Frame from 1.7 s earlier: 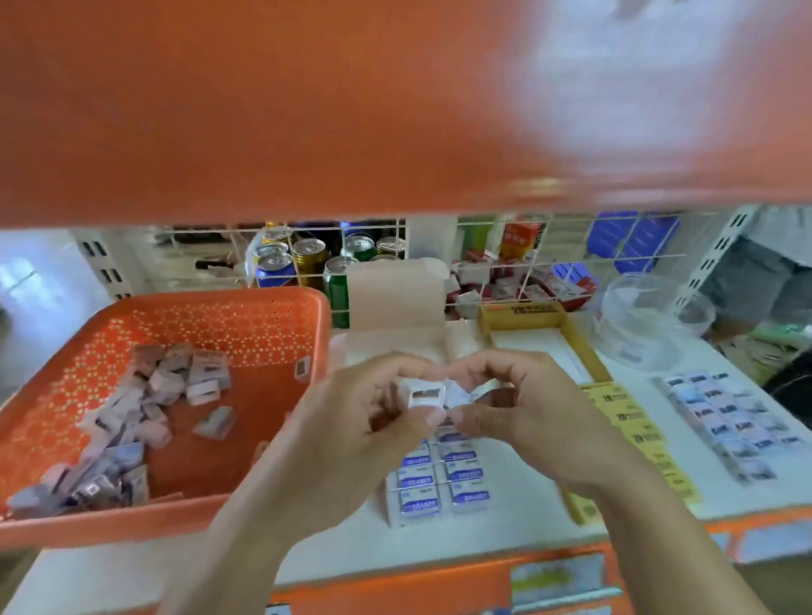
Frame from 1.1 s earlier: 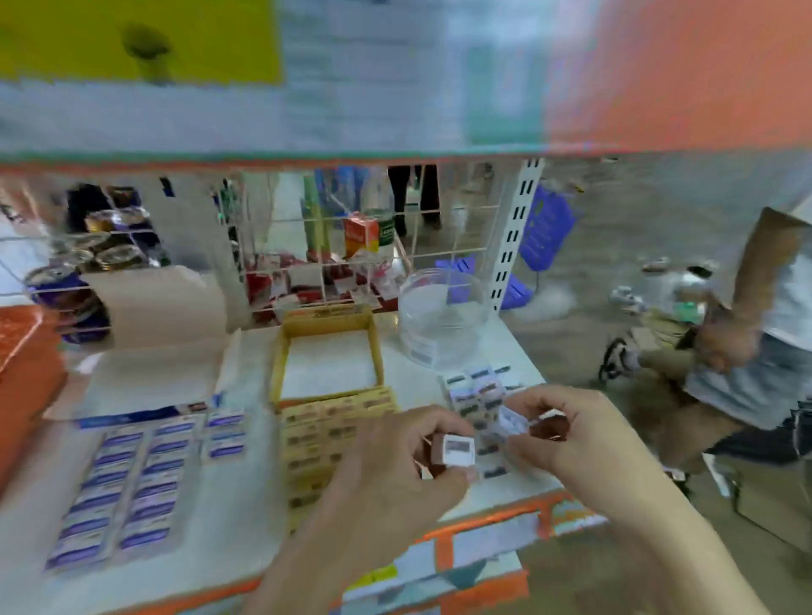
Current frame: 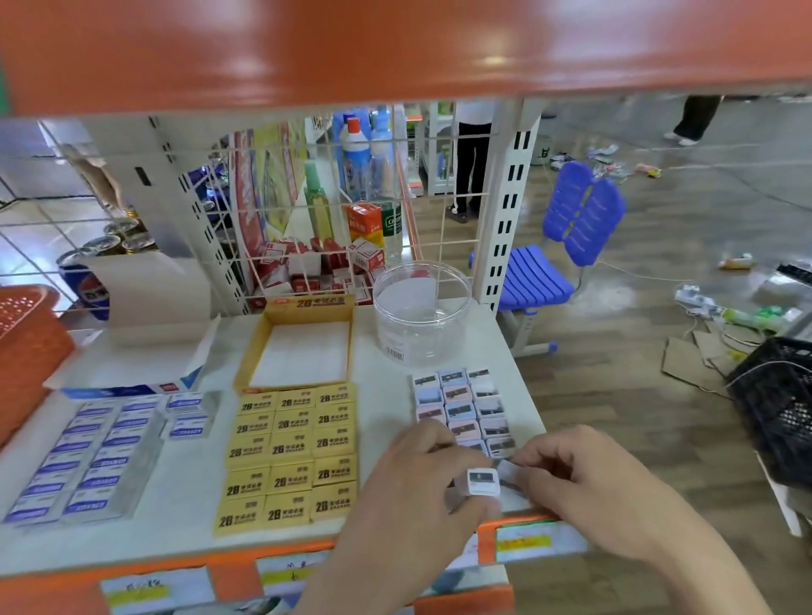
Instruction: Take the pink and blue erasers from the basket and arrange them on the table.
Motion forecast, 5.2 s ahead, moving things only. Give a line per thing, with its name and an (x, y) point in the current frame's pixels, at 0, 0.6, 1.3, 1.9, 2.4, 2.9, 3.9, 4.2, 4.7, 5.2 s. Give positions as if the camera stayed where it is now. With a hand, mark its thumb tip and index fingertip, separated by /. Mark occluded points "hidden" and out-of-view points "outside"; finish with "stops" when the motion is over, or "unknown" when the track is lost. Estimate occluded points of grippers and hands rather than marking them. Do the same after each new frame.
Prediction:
white sharpener-like eraser: hidden hidden hidden hidden hidden hidden hidden outside (68, 356) (429, 380)
blue sharpener-like eraser: hidden hidden hidden hidden hidden hidden hidden outside outside (326, 390)
left hand: (512, 496)/(506, 448) (498, 482)/(484, 423) (485, 487)/(461, 444) (493, 474)/(468, 446) (482, 468)/(458, 429) (187, 402)/(161, 337) outside outside outside (350, 399)/(353, 391)
right hand: (502, 466)/(521, 495) (514, 455)/(528, 485) (514, 473)/(528, 469) (505, 481)/(505, 455) (502, 468)/(505, 433) (230, 390)/(229, 328) outside outside (60, 380)/(60, 357) (441, 360)/(447, 401)

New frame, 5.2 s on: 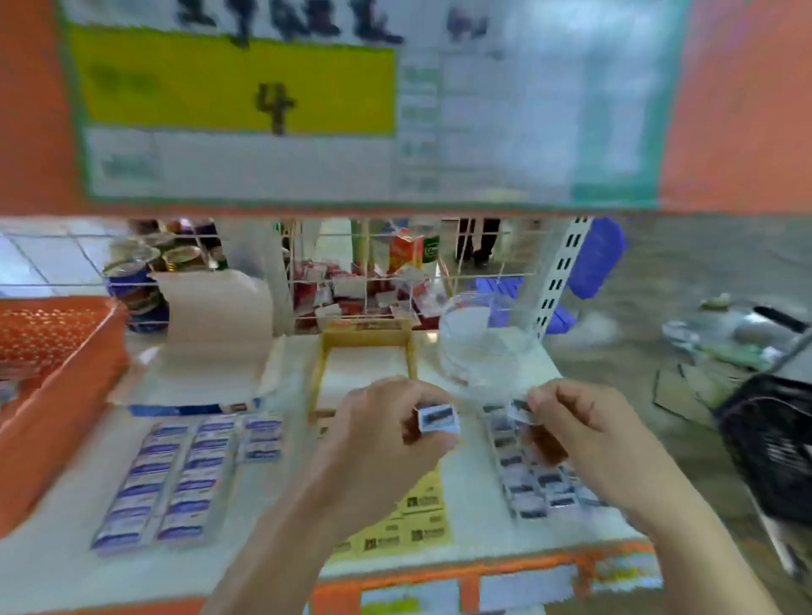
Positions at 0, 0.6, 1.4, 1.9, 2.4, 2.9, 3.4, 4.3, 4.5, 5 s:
white sharpener-like eraser: (521, 411) (579, 405) (565, 400) stops
blue sharpener-like eraser: (438, 418) (515, 416) (546, 399) (581, 408) (577, 418) (577, 416) hidden hidden hidden hidden
blue sharpener-like eraser: hidden hidden hidden hidden hidden hidden hidden hidden (48, 414) outside
left hand: (462, 428)/(468, 420) (539, 416)/(535, 405) (569, 408)/(564, 396) (575, 411)/(561, 380) (496, 391)/(487, 373) (499, 396)/(493, 375) (266, 404)/(254, 345) outside outside outside
right hand: (536, 391)/(543, 432) (578, 405)/(569, 403) (574, 402)/(564, 379) (598, 407)/(594, 408) (583, 418)/(590, 418) (574, 408)/(570, 392) (294, 403)/(286, 345) (62, 401)/(70, 392) (45, 412)/(55, 400) (5, 370)/outside

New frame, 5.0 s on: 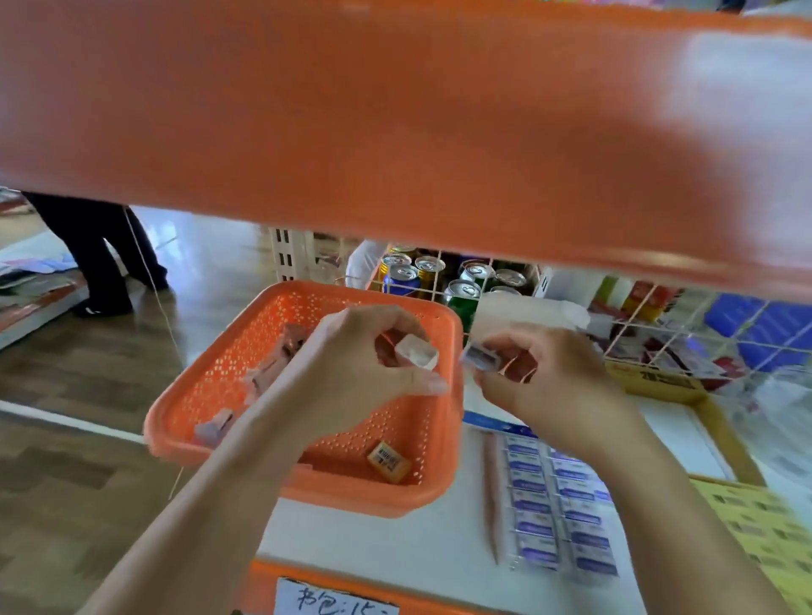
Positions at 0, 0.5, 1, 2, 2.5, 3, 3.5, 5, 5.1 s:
blue sharpener-like eraser: (481, 359) outside outside outside stops
white sharpener-like eraser: (416, 353) (810, 487) outside outside outside outside outside stops
left hand: (460, 390)/(440, 356) (795, 462)/(799, 485) outside outside outside outside outside (283, 405)/(304, 374) (284, 408)/(308, 386)
right hand: (477, 374)/(477, 370) outside outside outside outside outside outside (345, 380)/(330, 361) (346, 379)/(323, 362)

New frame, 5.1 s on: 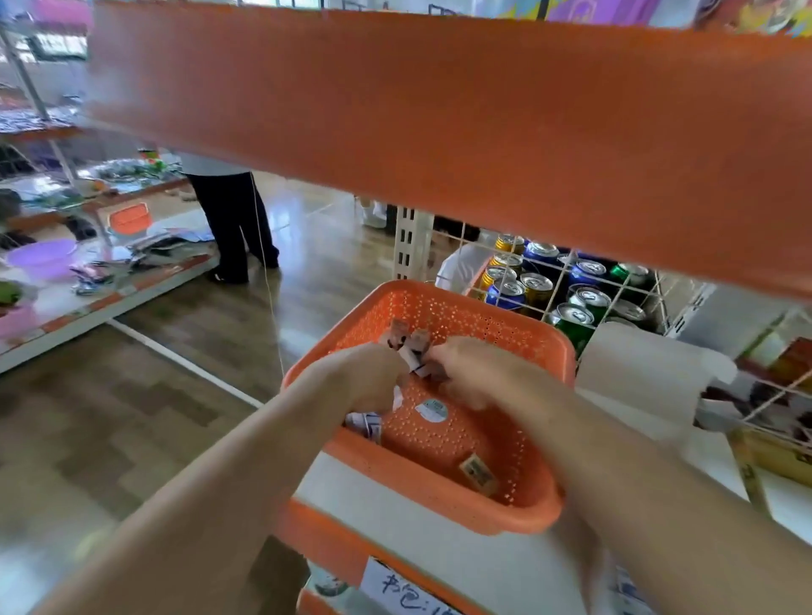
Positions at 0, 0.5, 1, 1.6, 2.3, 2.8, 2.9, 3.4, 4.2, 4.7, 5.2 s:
blue sharpener-like eraser: hidden (450, 381) (639, 399) outside outside outside outside outside outside hidden hidden
pink sharpener-like eraser: (397, 397) (427, 375) (568, 392) outside outside outside outside outside outside hidden hidden
left hand: (387, 398)/(409, 382) (426, 404)/(411, 396) (615, 435)/(602, 393) outside outside outside outside outside outside outside (700, 553)/(647, 488)
right hand: (446, 383)/(425, 362) (455, 379)/(451, 359) (643, 408)/(618, 392) outside outside outside outside outside outside outside (802, 546)/(752, 469)

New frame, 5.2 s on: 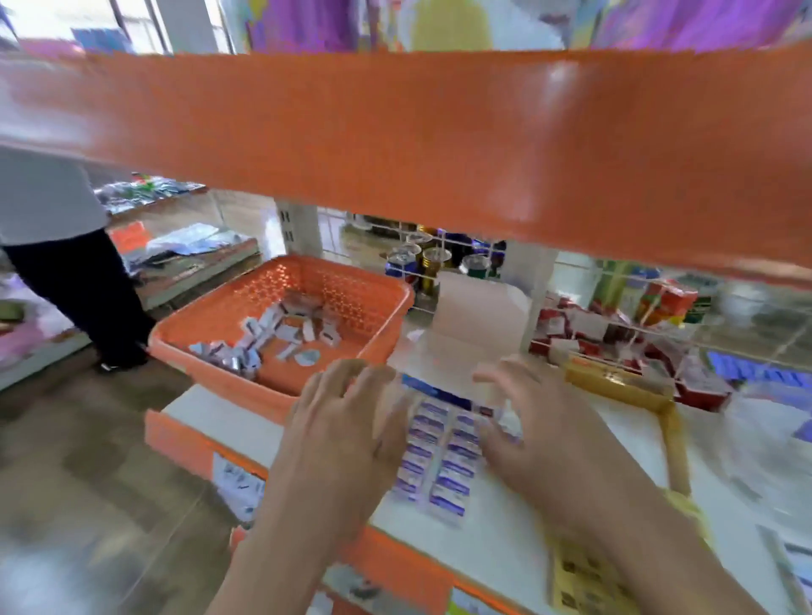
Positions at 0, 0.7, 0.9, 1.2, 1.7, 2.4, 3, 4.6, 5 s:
white sharpener-like eraser: hidden (299, 327) (303, 316) (310, 296) (519, 391) outside (804, 541) hidden hidden
pale sharpener-like eraser: hidden hidden hidden (372, 308) (591, 442) outside outside hidden hidden
left hand: (391, 406)/(385, 374) (286, 322)/(307, 312) (310, 334)/(319, 331) (323, 312)/(321, 292) (553, 429)/(541, 406) outside outside (399, 361)/(401, 329) (276, 335)/(284, 332)
right hand: (453, 392)/(438, 347) (337, 347)/(338, 340) (340, 332)/(337, 325) (353, 316)/(350, 302) (568, 448)/(579, 438) outside outside (430, 368)/(429, 328) (332, 347)/(336, 336)

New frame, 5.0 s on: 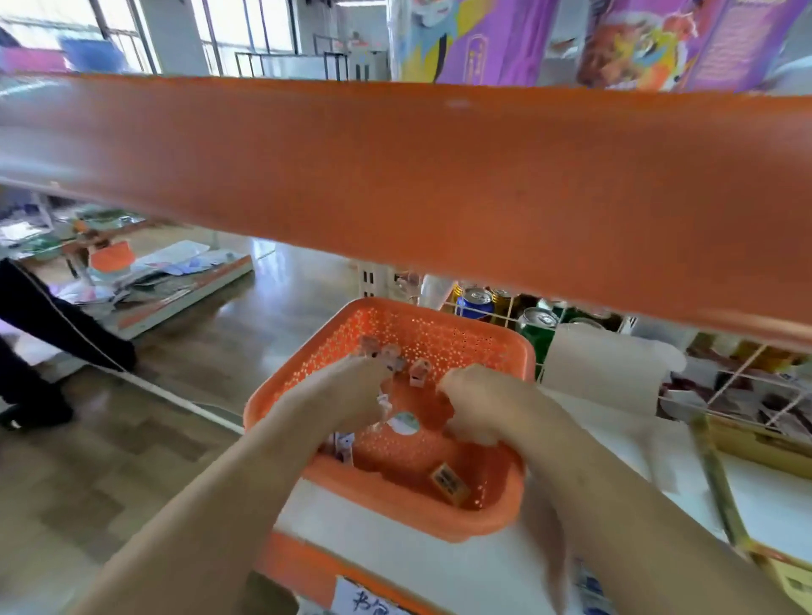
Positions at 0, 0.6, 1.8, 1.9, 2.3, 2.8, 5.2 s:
pink sharpener-like eraser: hidden (432, 394) outside outside outside outside hidden
left hand: (378, 403)/(380, 395) (381, 389)/(388, 374) outside outside outside outside (389, 403)/(381, 381)
right hand: (449, 417)/(443, 399) (427, 369)/(423, 359) outside outside outside outside (429, 400)/(428, 397)

